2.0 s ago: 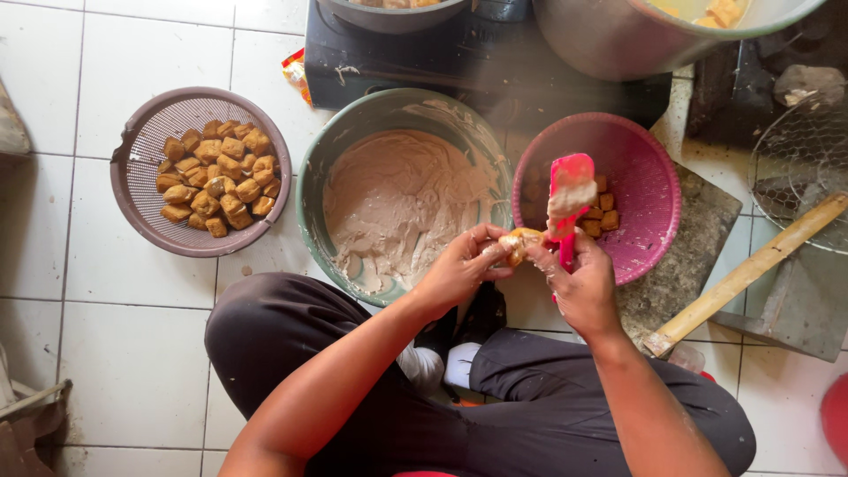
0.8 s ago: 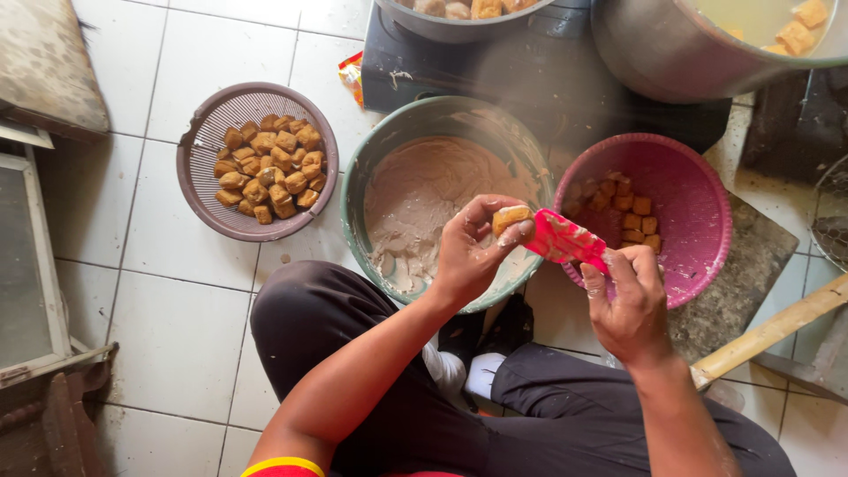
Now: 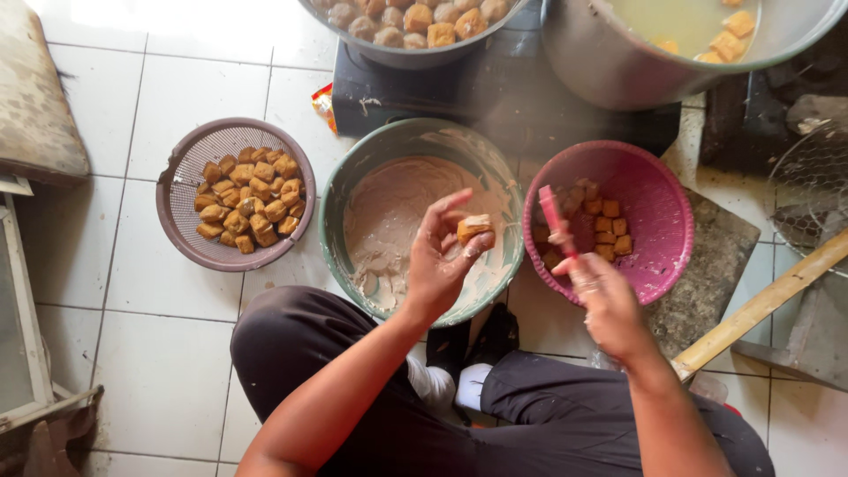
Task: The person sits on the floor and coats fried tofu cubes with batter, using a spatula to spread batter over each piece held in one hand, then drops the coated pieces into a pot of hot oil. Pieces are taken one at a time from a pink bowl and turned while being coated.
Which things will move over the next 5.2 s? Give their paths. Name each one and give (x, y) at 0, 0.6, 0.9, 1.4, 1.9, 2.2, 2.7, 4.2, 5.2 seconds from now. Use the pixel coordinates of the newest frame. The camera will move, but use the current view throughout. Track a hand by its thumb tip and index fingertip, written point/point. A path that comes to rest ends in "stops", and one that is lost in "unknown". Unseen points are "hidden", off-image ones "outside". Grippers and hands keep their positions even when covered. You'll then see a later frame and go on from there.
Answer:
pink spatula: (558, 228) (675, 225) (717, 210) (589, 237) (622, 210) (539, 232) (431, 289) (565, 244) (547, 261)
fried tofu cube: hidden hidden hidden hidden (586, 238) (516, 290) (382, 217) (521, 280) (500, 242)
left hand: (483, 245)/(463, 204) (579, 83)/(564, 68) (473, 193)/(481, 178) (535, 367)/(539, 350) (543, 346)/(543, 304) (498, 266)/(508, 262) (371, 219)/(364, 196) (514, 274)/(525, 274) (503, 269)/(492, 221)
right hand: (573, 265)/(557, 274) (676, 250)/(641, 251) (696, 240)/(665, 240) (566, 265)/(573, 253) (586, 241)/(589, 236) (523, 295)/(524, 280) (453, 295)/(440, 287) (547, 283)/(545, 283) (552, 280)/(563, 264)

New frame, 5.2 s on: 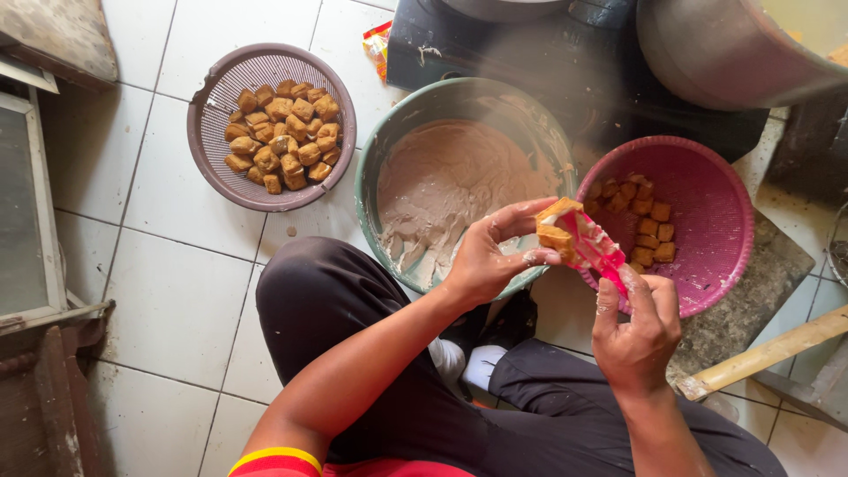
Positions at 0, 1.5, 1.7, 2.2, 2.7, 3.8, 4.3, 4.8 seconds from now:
pink spatula: (602, 257) (666, 246) (706, 246) (808, 260) (644, 225) (626, 251) (640, 239) (622, 241)
fried tofu cube: (558, 228) (516, 239) (659, 115) hidden hidden hidden hidden hidden
fried tofu cube: hidden hidden hidden hidden hidden (565, 270) (569, 270) (563, 239)
left hand: (556, 258)/(552, 204) (527, 240)/(526, 247) (668, 121)/(666, 132) (554, 161)/(556, 141) (524, 272)/(532, 264) (564, 273)/(557, 267) (555, 261)/(569, 259) (544, 244)/(556, 240)
right hand: (604, 278)/(618, 264) (672, 277)/(637, 277) (708, 277)/(674, 275) (760, 279)/(749, 270) (600, 233)/(620, 238) (566, 286)/(577, 279) (592, 272)/(593, 267) (608, 271)/(581, 276)

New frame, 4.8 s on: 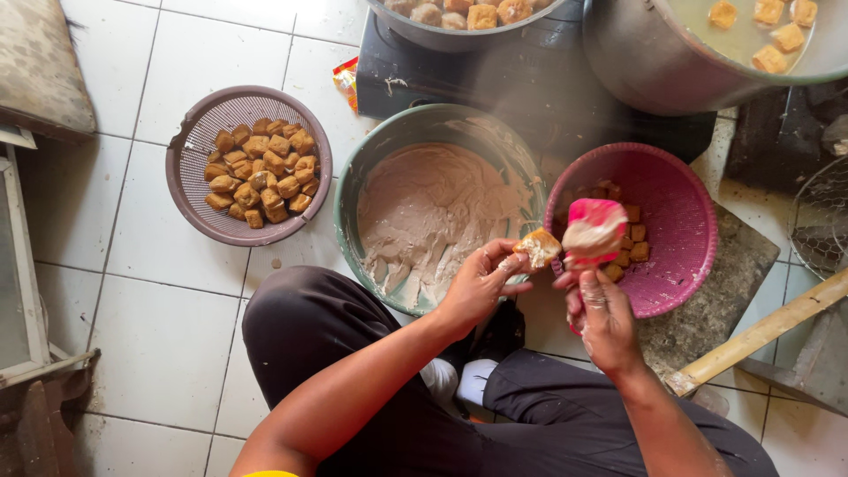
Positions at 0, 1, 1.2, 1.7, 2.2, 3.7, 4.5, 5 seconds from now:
pink spatula: (591, 246) (561, 266) (560, 263) (686, 224) (802, 245) (528, 216) (487, 285) (579, 250)
fried tofu cube: (537, 249) (508, 250) (500, 244) (519, 222) hidden hidden hidden hidden
fried tofu cube: hidden hidden hidden hidden hidden (498, 266) (442, 216) (530, 298)
left hand: (519, 256)/(530, 251) (521, 261)/(518, 237) (511, 251)/(508, 229) (541, 219)/(543, 216) (573, 164)/(589, 155) (496, 255)/(499, 251) (453, 225)/(432, 192) (548, 295)/(541, 305)
right hand: (581, 277)/(558, 284) (563, 286)/(574, 269) (569, 283)/(580, 269) (682, 258)/(663, 250) (743, 266)/(717, 261) (538, 256)/(545, 248) (509, 305)/(498, 304) (546, 305)/(551, 294)

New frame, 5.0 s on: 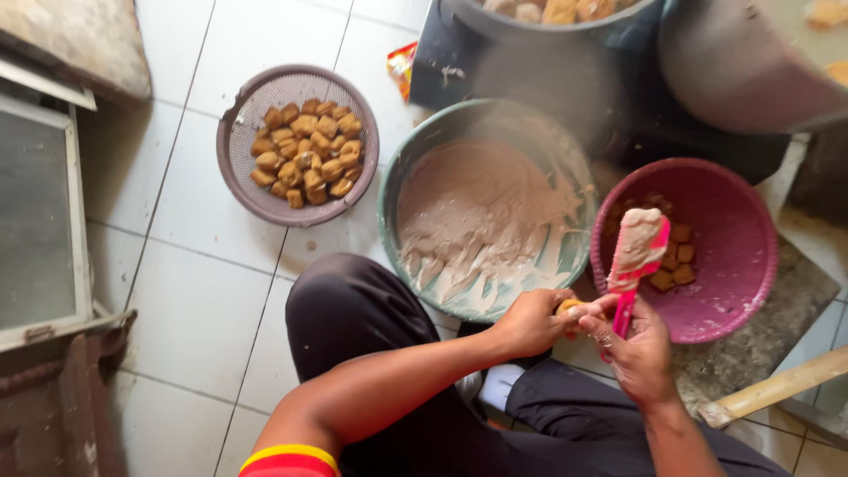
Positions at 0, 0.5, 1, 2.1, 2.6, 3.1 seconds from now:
pink spatula: (632, 268) (629, 261) (585, 266) (557, 269) (537, 267) (524, 284)
fried tofu cube: (570, 310) (563, 284) (556, 247) (511, 237) hidden hidden
left hand: (590, 310)/(580, 318) (569, 273)/(569, 277) (556, 243)/(562, 229) (533, 238)/(526, 238) outside (278, 253)/(282, 236)
right hand: (587, 319)/(593, 309) (611, 298)/(595, 301) (600, 300)/(592, 291) (573, 303)/(577, 287) (545, 295)/(545, 281) (550, 360)/(560, 300)

